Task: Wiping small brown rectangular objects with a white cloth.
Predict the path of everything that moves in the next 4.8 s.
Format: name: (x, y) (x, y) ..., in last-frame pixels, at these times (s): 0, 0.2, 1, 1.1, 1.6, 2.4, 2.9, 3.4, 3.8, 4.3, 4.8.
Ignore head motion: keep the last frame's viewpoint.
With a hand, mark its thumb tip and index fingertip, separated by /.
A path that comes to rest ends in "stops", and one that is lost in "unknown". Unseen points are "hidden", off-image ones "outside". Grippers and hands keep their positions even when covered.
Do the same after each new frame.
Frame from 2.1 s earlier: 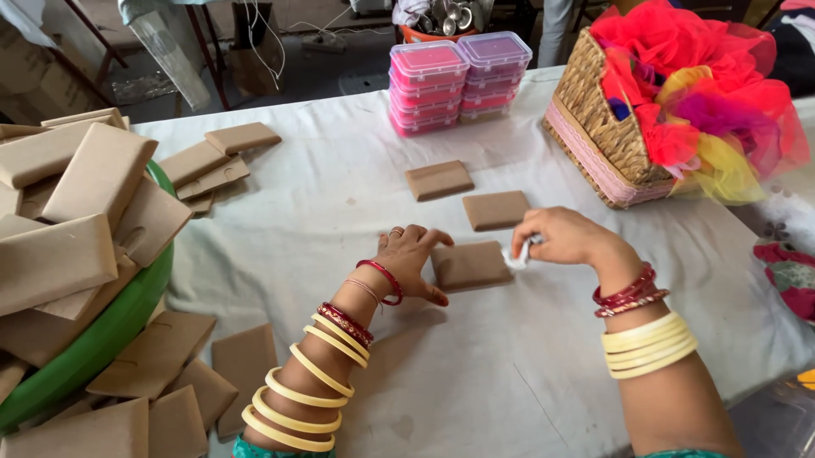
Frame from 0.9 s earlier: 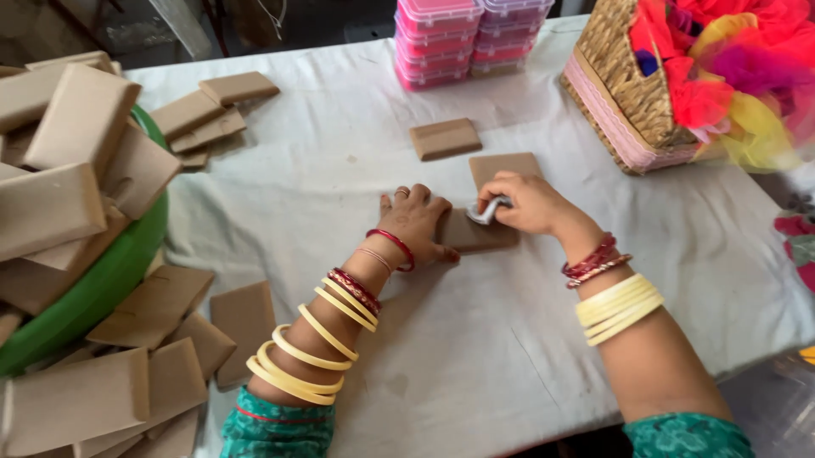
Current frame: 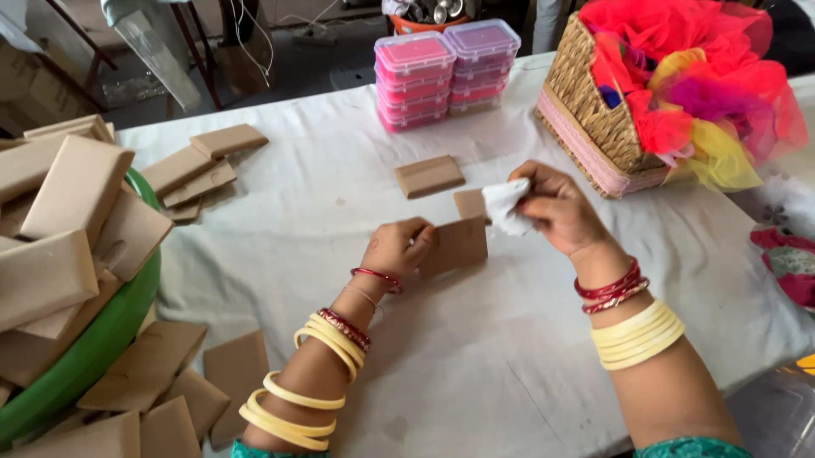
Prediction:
white cloth: (507, 206) (482, 214) (435, 226) (430, 238) (427, 231) (452, 245) (493, 232) (495, 225) (469, 243) (449, 230) (477, 284)
brown rectangular block: (452, 247) (453, 253) (449, 257) (444, 261) (443, 256) (446, 260) (454, 255) (457, 254) (451, 255) (441, 253) (455, 247)
left hand: (434, 235)/(434, 237) (440, 248)/(431, 231) (432, 284)/(424, 228) (431, 284)/(423, 230) (425, 284)/(420, 223) (434, 283)/(423, 233) (436, 284)/(427, 231) (437, 286)/(428, 232) (436, 286)/(425, 234) (436, 282)/(426, 228) (435, 277)/(428, 225)
right hand: (522, 203)/(513, 181) (488, 215)/(478, 205) (458, 234)/(436, 222) (453, 244)/(428, 231) (453, 234)/(428, 225) (477, 245)/(449, 239) (504, 233)/(483, 219) (491, 224)/(483, 215) (484, 246)/(469, 238) (458, 235)/(444, 220) (487, 283)/(469, 283)

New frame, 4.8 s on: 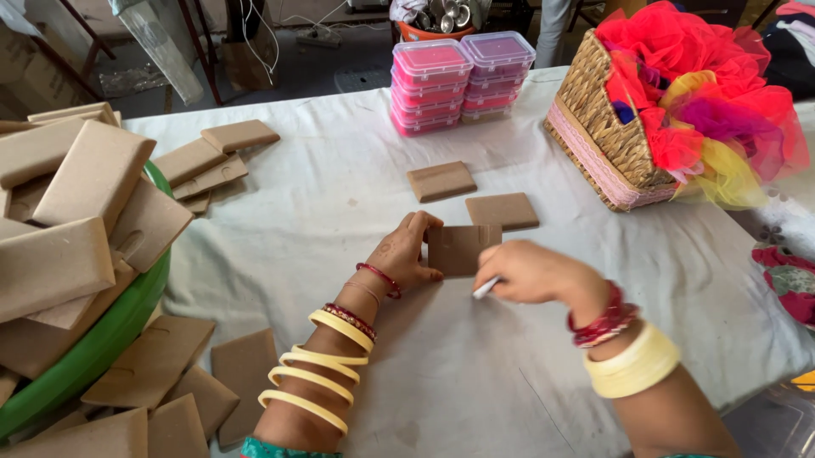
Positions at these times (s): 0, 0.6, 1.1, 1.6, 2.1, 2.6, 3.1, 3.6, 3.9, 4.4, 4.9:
white cloth: (485, 288) (448, 234) (456, 237) (500, 193) (469, 212) (434, 258) (489, 220) (459, 257) (466, 230) (465, 238) (486, 220)
brown rectangular block: (463, 249) (445, 252) (447, 255) (458, 219) (430, 216) (429, 193) (443, 202) (436, 221) (445, 242) (447, 252) (456, 260)
left hand: (442, 278)/(437, 225) (455, 252)/(440, 233) (458, 258)/(452, 243) (427, 217)/(429, 220) (396, 204)/(405, 213) (393, 206)/(400, 209) (442, 218)/(433, 192) (419, 202)/(442, 190) (405, 201)/(447, 181) (424, 214)/(465, 200) (427, 215)/(473, 225)
right hand: (495, 287)/(476, 286) (462, 239)/(451, 220) (472, 236)/(460, 222) (515, 199)/(500, 182) (482, 223)/(463, 208) (437, 260)/(426, 241) (487, 223)/(480, 210) (468, 262)/(454, 251) (467, 230)/(463, 210) (464, 237)/(462, 220) (480, 227)/(474, 211)

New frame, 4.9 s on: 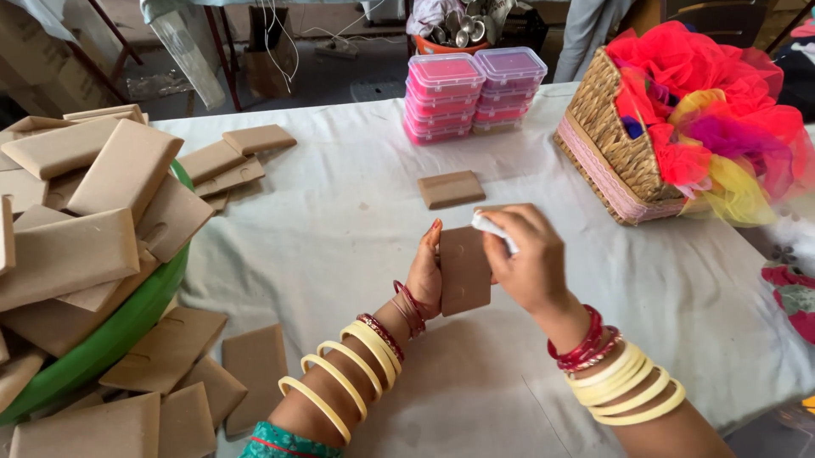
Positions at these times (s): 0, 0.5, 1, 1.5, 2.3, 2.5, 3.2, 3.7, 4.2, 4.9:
white cloth: (492, 228) (423, 288) (445, 256) (460, 276) (543, 199) (539, 200) (570, 201) stops
brown rectangular block: (463, 268) (427, 238) (421, 253) (403, 242) (525, 203) (523, 203) (536, 192) (523, 194) (523, 194) (539, 200)
brown rectangular block: (451, 190) (451, 190) (451, 190) (451, 190) (451, 190) (451, 190) (451, 190) (422, 183) (498, 175) (534, 189)
brown rectangular block: (514, 222) (514, 222) (514, 222) (514, 222) (514, 222) (511, 223) (534, 210) (522, 212) (522, 212) (538, 209)
left hand: (436, 224)/(481, 235) (392, 201)/(456, 199) (395, 199)/(451, 201) (356, 201)/(416, 203) (510, 240)/(487, 184) (506, 238)/(491, 178) (516, 226)/(508, 166) (460, 203)/(458, 170) (489, 205)/(480, 146) (534, 216)/(518, 157)
right hand: (486, 235)/(480, 219) (440, 288)/(419, 281) (467, 254)/(443, 250) (474, 271)/(462, 265) (553, 194)/(547, 186) (551, 196)/(546, 188) (581, 199)/(580, 187) stops

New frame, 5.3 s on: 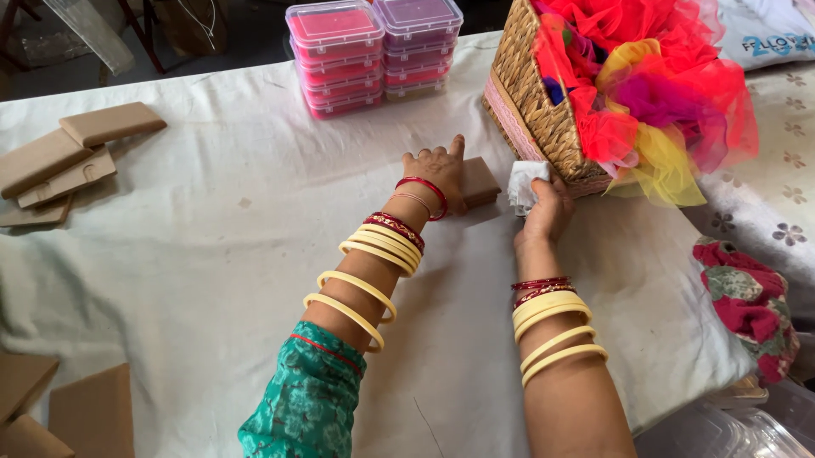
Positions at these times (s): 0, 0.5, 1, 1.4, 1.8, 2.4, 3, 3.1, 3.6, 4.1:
white cloth: (526, 184) (539, 178) (535, 193) (526, 190) (491, 191) (341, 261) (320, 281) (323, 275) (356, 242) (413, 274)
brown rectangular block: (480, 195) (465, 206) stops
brown rectangular block: (475, 179) (463, 191) stops
brown rectangular block: (481, 202) (465, 215) stops
brown rectangular block: (92, 413) (92, 413) outside (121, 401) (361, 281) (335, 283) (336, 291) (331, 291) (341, 281) (338, 284)
left hand: (462, 218)/(456, 137) (382, 269)/(395, 173) outside/(89, 384) (179, 371)/(156, 339) (366, 268)/(320, 218) (335, 297)/(335, 245) (325, 263)/(338, 231) (325, 270)/(341, 243) (341, 302)/(332, 235) (335, 303)/(328, 245)
right hand: (537, 182)/(539, 163) (548, 176)/(561, 164) (544, 188)/(545, 171) (535, 190)/(533, 170) (501, 191)/(499, 173) (361, 260)/(337, 250) (347, 284)/(316, 290) (336, 290)/(318, 298) (384, 238)/(353, 243) (419, 276)/(402, 269)

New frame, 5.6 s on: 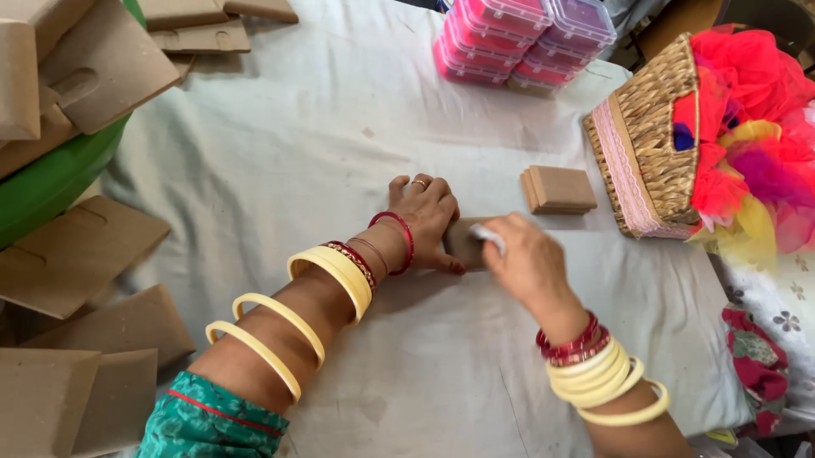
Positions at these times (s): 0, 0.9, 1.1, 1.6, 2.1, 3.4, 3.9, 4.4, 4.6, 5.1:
white cloth: (486, 235) (484, 231) (488, 225) (509, 225) (473, 251) (465, 255) (491, 264) (460, 246) (481, 267) (467, 256)
brown rectangular block: (470, 244) (468, 247) (474, 246) (480, 243) (469, 238) (459, 239) (472, 241) (448, 243) (470, 238) (474, 237)
left hand: (460, 274)/(448, 218) (462, 282)/(450, 214) (462, 282)/(450, 214) (458, 280)/(456, 216) (456, 283)/(459, 219) (450, 284)/(461, 199) (451, 284)/(461, 196) (448, 280)/(466, 185) (449, 282)/(466, 201) (451, 289)/(466, 216)
right hand: (489, 244)/(483, 227) (483, 229)/(476, 214) (495, 230)/(487, 219) (506, 232)/(497, 222) (485, 248)/(478, 242) (472, 252)/(459, 237) (492, 264)/(478, 251) (461, 247)/(448, 233) (486, 270)/(468, 260) (484, 272)/(473, 273)

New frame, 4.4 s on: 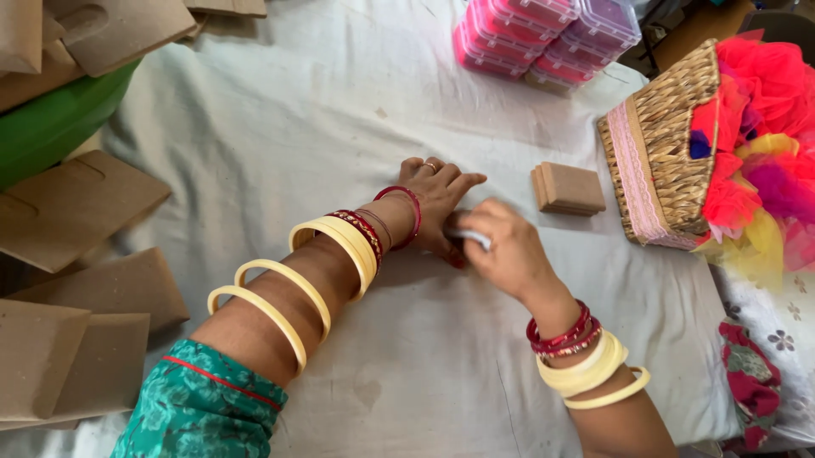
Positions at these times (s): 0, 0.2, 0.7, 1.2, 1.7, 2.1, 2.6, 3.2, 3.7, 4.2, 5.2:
white cloth: (471, 237) (491, 260) (478, 247) (549, 238) (540, 249) (542, 232) (509, 235) (544, 214) (514, 215) (532, 218) (513, 230)
brown rectangular block: (458, 233) (481, 230) (486, 230) (489, 231) (490, 231) (482, 234) (474, 227) (472, 223) (483, 217) (471, 217) (467, 214)
left hand: (456, 271)/(482, 176) (456, 273)/(480, 193) (458, 280)/(479, 207) (475, 265)/(462, 204) (468, 262)/(468, 214) (468, 219)/(470, 170) (461, 270)/(476, 177) (434, 232)/(473, 199) (462, 246)/(478, 185) (451, 256)/(472, 176) (441, 252)/(455, 193)
right hand: (472, 238)/(460, 223) (496, 263)/(478, 252) (495, 266)/(483, 266) (553, 241)/(543, 233) (534, 245)/(529, 235) (540, 230)/(531, 219) (511, 227)/(497, 216) (544, 217)/(535, 201) (525, 223)/(506, 204) (531, 227)/(519, 210) (521, 232)/(510, 218)

